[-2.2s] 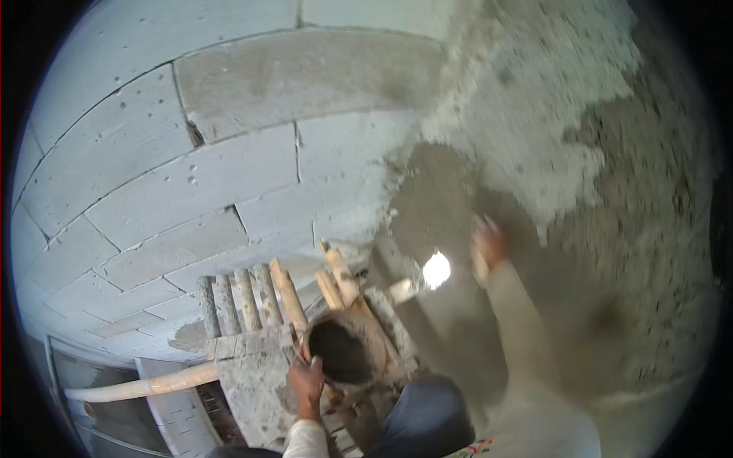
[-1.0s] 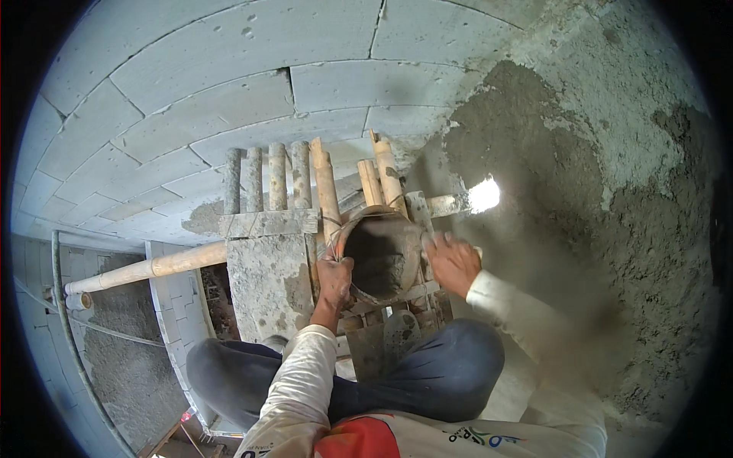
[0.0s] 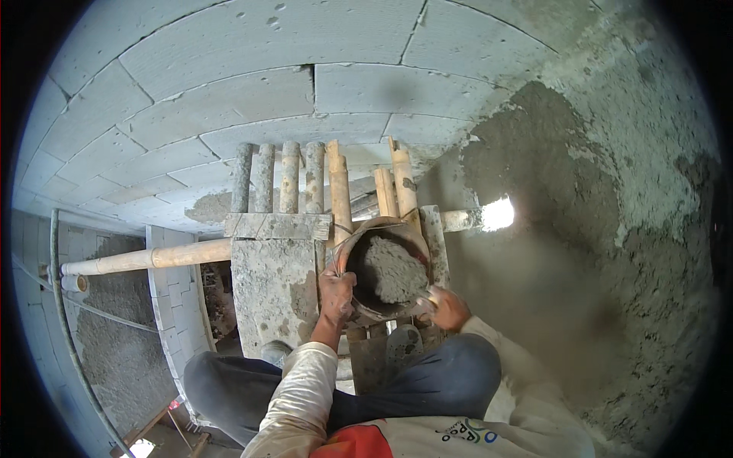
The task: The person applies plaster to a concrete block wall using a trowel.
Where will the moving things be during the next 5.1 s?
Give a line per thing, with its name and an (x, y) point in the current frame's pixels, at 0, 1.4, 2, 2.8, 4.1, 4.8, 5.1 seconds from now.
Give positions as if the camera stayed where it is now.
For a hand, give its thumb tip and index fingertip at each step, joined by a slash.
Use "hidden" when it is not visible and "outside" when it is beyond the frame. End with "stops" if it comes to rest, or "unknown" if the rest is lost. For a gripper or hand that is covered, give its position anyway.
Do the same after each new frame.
mortar-stained orange bucket: (384, 268) (386, 263) (396, 249) hidden hidden hidden hidden
steel trowel with wooden handle: (400, 277) (515, 342) (413, 223) hidden (665, 248) hidden hidden
left hand: (352, 278)/(353, 254) (352, 268)/(353, 264) (357, 264)/(355, 219) unknown
right hand: (418, 303)/(424, 296) (509, 373)/(503, 377) (447, 259)/(441, 236) unknown

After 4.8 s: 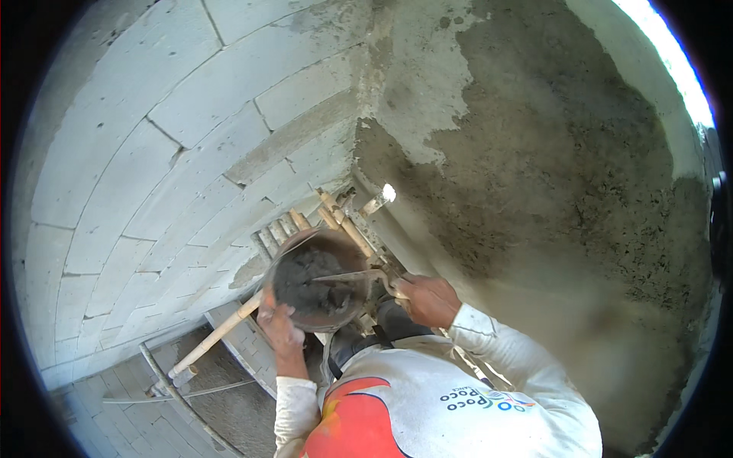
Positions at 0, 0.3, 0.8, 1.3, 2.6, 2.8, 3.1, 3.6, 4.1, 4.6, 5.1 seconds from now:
mortar-stained orange bucket: (318, 279) (332, 274) (303, 278) (285, 286) (296, 296) (320, 270) (341, 250) (315, 262) (299, 276) (284, 294) (260, 363)
steel trowel with wooden handle: (347, 278) (331, 245) (332, 257) (302, 297) (491, 181) (412, 217) (341, 233) (347, 241) (310, 287) (296, 281) (357, 199)
left hand: (288, 308)/(275, 279) (299, 298)/(285, 264) (285, 305)/(274, 271) (265, 321)/(243, 286) (276, 327)/(259, 302) (293, 299)/(276, 276) (307, 275)/(288, 244) (300, 289)/(287, 243) (277, 306)/(259, 277) (265, 327)/(248, 305) (254, 398)/(241, 390)
right hand: (405, 300)/(404, 290) (373, 268)/(369, 248) (365, 270)/(369, 257) (327, 319)/(341, 305) (518, 226)/(517, 231) (458, 255)/(457, 245) (392, 252)/(387, 239) (375, 256)/(384, 250) (338, 307)/(352, 297) (332, 303)/(340, 283) (382, 211)/(384, 219)

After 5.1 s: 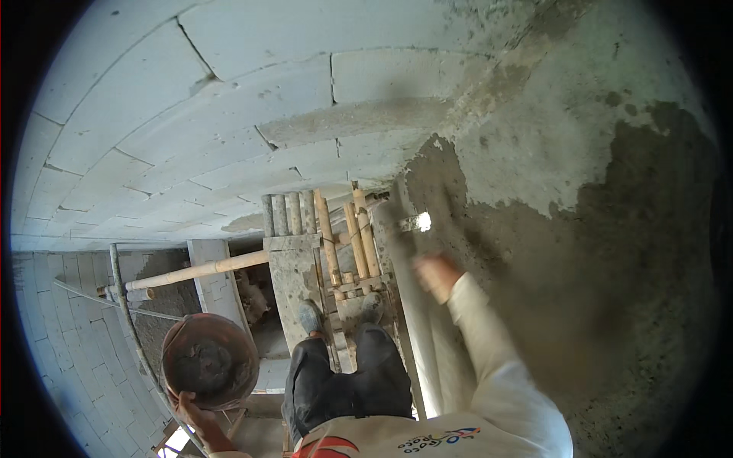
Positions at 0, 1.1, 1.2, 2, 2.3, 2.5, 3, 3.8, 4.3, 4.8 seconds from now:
mortar-stained orange bucket: (210, 361) (261, 317) (259, 317) (292, 336) (280, 346) (265, 355) (299, 357) (302, 332) (310, 344) (295, 335)
steel trowel with wooden handle: (399, 235) (257, 351) (269, 361) (243, 369) (247, 352) (282, 371) (323, 341) (390, 336) (313, 364) (289, 377)
left hand: (189, 395)/(178, 380) (207, 346)/(197, 277) (201, 345)/(190, 275) (236, 365)/(230, 304) (218, 373)/(205, 308) (203, 375)/(186, 312) (239, 376)/(224, 321) (241, 365)/(227, 326) (248, 363)/(237, 333) (238, 362)/(221, 310)
right hand: (420, 264)/(417, 272) (327, 383)/(332, 362) (327, 391)/(330, 370) (311, 393)/(322, 378) (324, 392)/(330, 369) (330, 409)/(339, 392) (385, 388)/(399, 372) (409, 392)/(418, 375) (377, 403)/(384, 394) (334, 428)/(339, 410)

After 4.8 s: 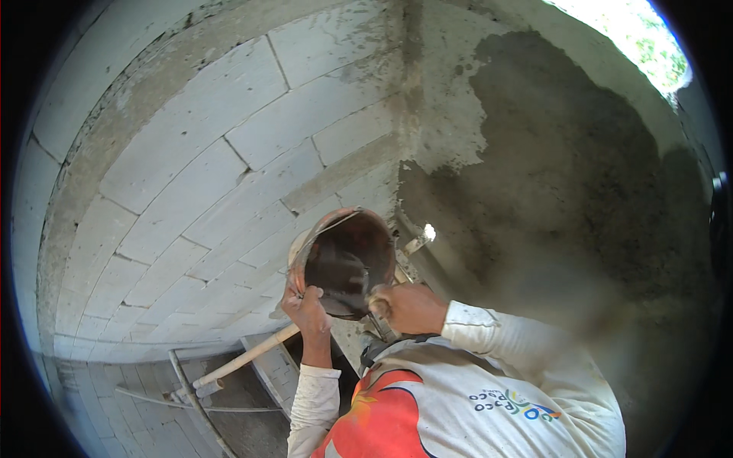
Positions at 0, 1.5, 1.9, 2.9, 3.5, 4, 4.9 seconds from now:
mortar-stained orange bucket: (344, 262) (339, 272) (323, 287) (310, 293) (332, 250) (336, 248) (305, 283)
steel trowel with wooden handle: (346, 281) (357, 272) (346, 274) (470, 196) (344, 258) (350, 253) (352, 261)
left hand: (316, 291)/(301, 264) (321, 303)/(303, 277) (300, 320)/(283, 300) (291, 319)/(278, 301) (306, 276)/(292, 248) (316, 267)/(309, 228) (285, 309)/(271, 291)
right hand: (383, 310)/(384, 303) (387, 296)/(401, 288) (379, 298)/(391, 282) (497, 241)/(496, 234) (389, 268)/(383, 253) (389, 262)/(387, 254) (391, 292)/(401, 275)

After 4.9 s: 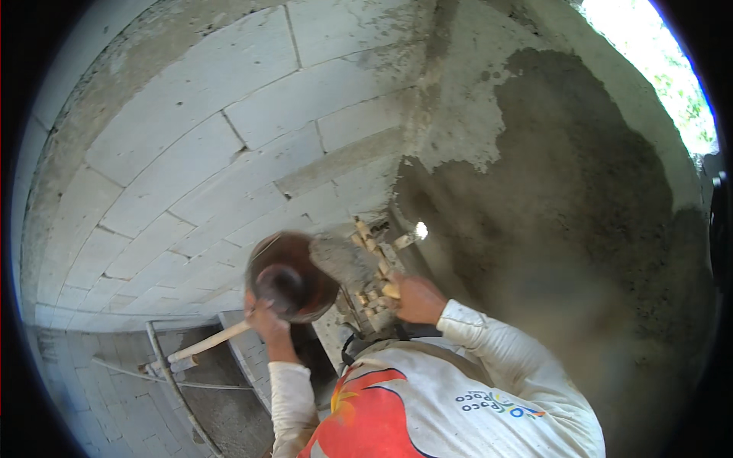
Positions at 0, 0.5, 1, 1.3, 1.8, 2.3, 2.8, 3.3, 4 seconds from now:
mortar-stained orange bucket: (293, 277) (270, 329) (313, 245) (337, 227) (475, 306) (544, 407) (548, 427) (555, 440) outside
steel trowel with wooden handle: (346, 262) (548, 184) (493, 320) (413, 426) (423, 406) (449, 450) (437, 457) outside outside
left hand: (270, 303)/(257, 282) (248, 355)/(237, 341) (276, 253)/(273, 241) (299, 217)/(305, 197) (461, 287)/(474, 267) (548, 385)/(561, 385) (564, 408)/(571, 407) (573, 423)/(575, 423) (574, 454)/(575, 455)
right hand: (384, 300)/(396, 282) (537, 215)/(533, 218) (481, 360)/(484, 354) (398, 432)/(396, 431) (401, 418)/(400, 417) (425, 445)/(424, 445) (371, 431)/(365, 429) (418, 457)/(409, 455) outside

